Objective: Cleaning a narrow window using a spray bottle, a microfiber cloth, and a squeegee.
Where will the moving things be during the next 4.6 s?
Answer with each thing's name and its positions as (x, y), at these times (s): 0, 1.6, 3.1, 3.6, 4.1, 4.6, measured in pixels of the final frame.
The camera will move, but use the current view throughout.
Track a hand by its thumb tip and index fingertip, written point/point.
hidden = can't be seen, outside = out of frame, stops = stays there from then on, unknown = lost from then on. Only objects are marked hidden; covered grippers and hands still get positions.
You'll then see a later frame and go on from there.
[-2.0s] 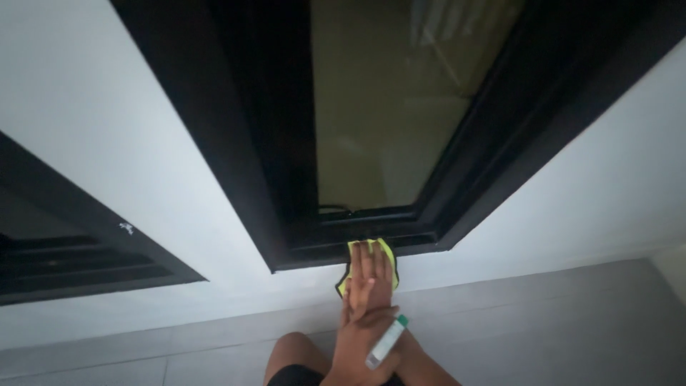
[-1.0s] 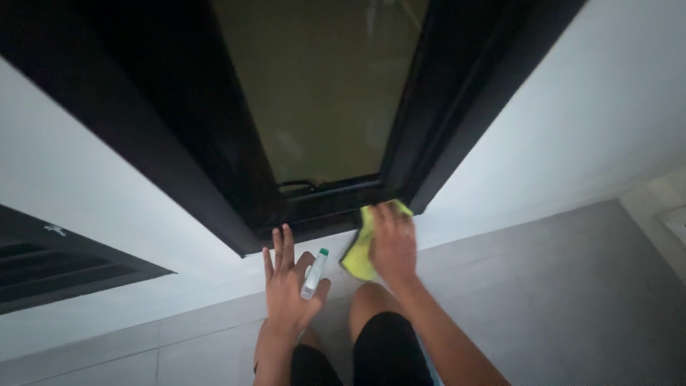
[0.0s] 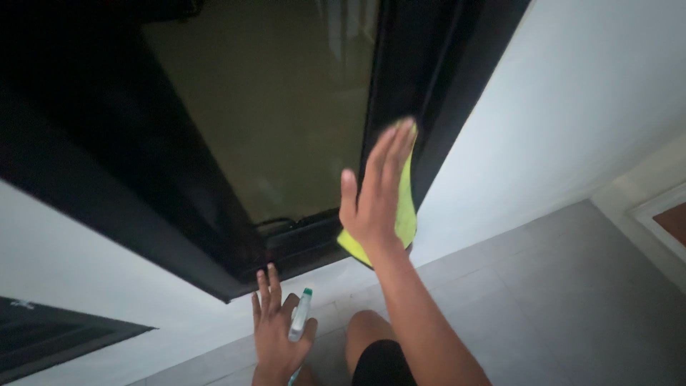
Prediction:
clear spray bottle with green nozzle: (299, 324) hidden outside outside outside outside
yellow and gray microfiber cloth: (392, 204) outside (405, 22) outside (414, 90) outside
left hand: (311, 322)/(301, 299) (313, 184)/(294, 161) unknown
right hand: (349, 170)/(392, 131) outside (332, 2)/outside unknown

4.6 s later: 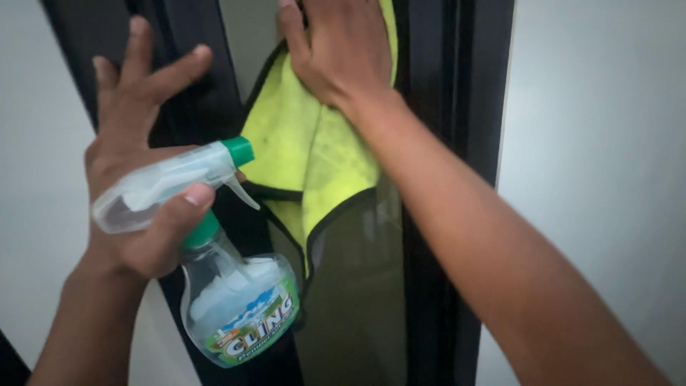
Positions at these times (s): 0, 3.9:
clear spray bottle with green nozzle: (218, 257) (206, 270)
left hand: (206, 189)/(230, 169) (180, 202)/(193, 191)

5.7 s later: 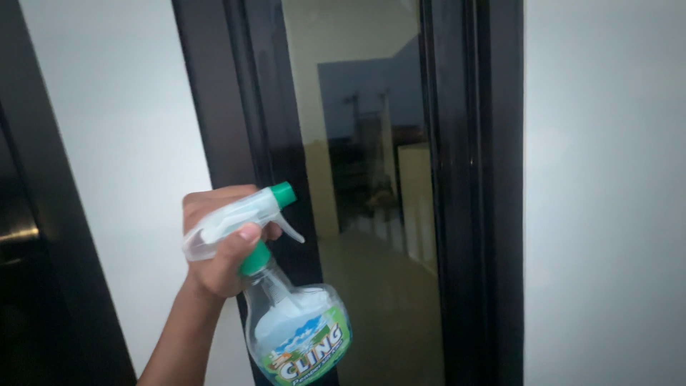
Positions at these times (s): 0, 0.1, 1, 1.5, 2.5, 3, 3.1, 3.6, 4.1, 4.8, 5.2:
clear spray bottle with green nozzle: (273, 289) (270, 289) (269, 283) (282, 290) outside (333, 298) (333, 306) (350, 350) (342, 361) (360, 233) (369, 165)
yellow and gray microfiber cloth: hidden (412, 377) (320, 119) (333, 157) (310, 314) (335, 190) (331, 192) (340, 239) (341, 244) (363, 135) (364, 77)
left hand: (254, 231)/(275, 228) (252, 230)/(272, 227) (261, 224)/(273, 226) (275, 231)/(288, 215) (341, 323)/(356, 308) (385, 200)/(356, 89) (377, 213)/(374, 180) (376, 314)/(380, 310) (376, 314)/(384, 305) (385, 177)/(377, 105) (391, 93)/(380, 32)

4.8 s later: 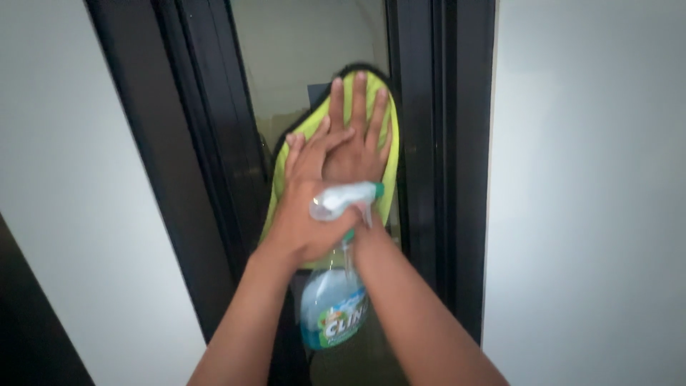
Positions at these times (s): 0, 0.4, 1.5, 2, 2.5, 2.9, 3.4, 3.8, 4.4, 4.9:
clear spray bottle with green nozzle: (337, 268) (344, 195) outside outside outside outside outside outside outside outside
yellow and gray microfiber cloth: (338, 166) (338, 102) (405, 353) outside outside outside outside outside outside outside
left hand: (360, 211)/(352, 139) (366, 127)/(355, 63) outside/(216, 356) outside outside outside outside outside outside outside
right hand: (291, 135)/(338, 81) (305, 55)/(351, 2) (423, 292)/(443, 217) outside outside outside unknown

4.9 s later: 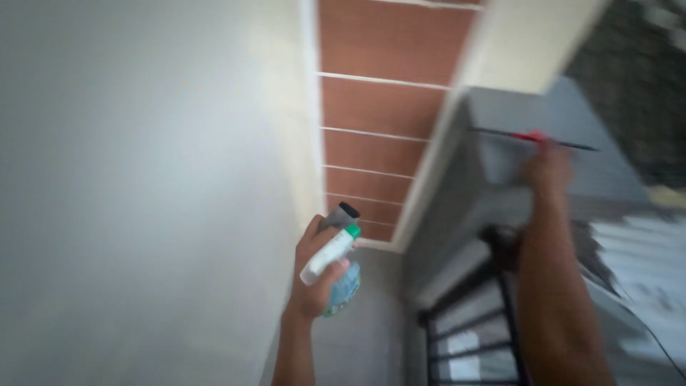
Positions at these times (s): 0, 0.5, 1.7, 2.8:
clear spray bottle with green nozzle: (338, 271) (261, 309) (179, 333) (110, 278)
yellow and gray microfiber cloth: (341, 220) (268, 268) (261, 293) (218, 309)
red squeegee with black blade: (538, 142) (334, 43) (171, 56) outside
left hand: (343, 263)/(353, 241) (263, 290)/(253, 275) (77, 306)/(86, 276) outside
right hand: (531, 154)/(541, 140) (349, 86)/(356, 50) (233, 64)/(237, 40) (142, 16)/outside

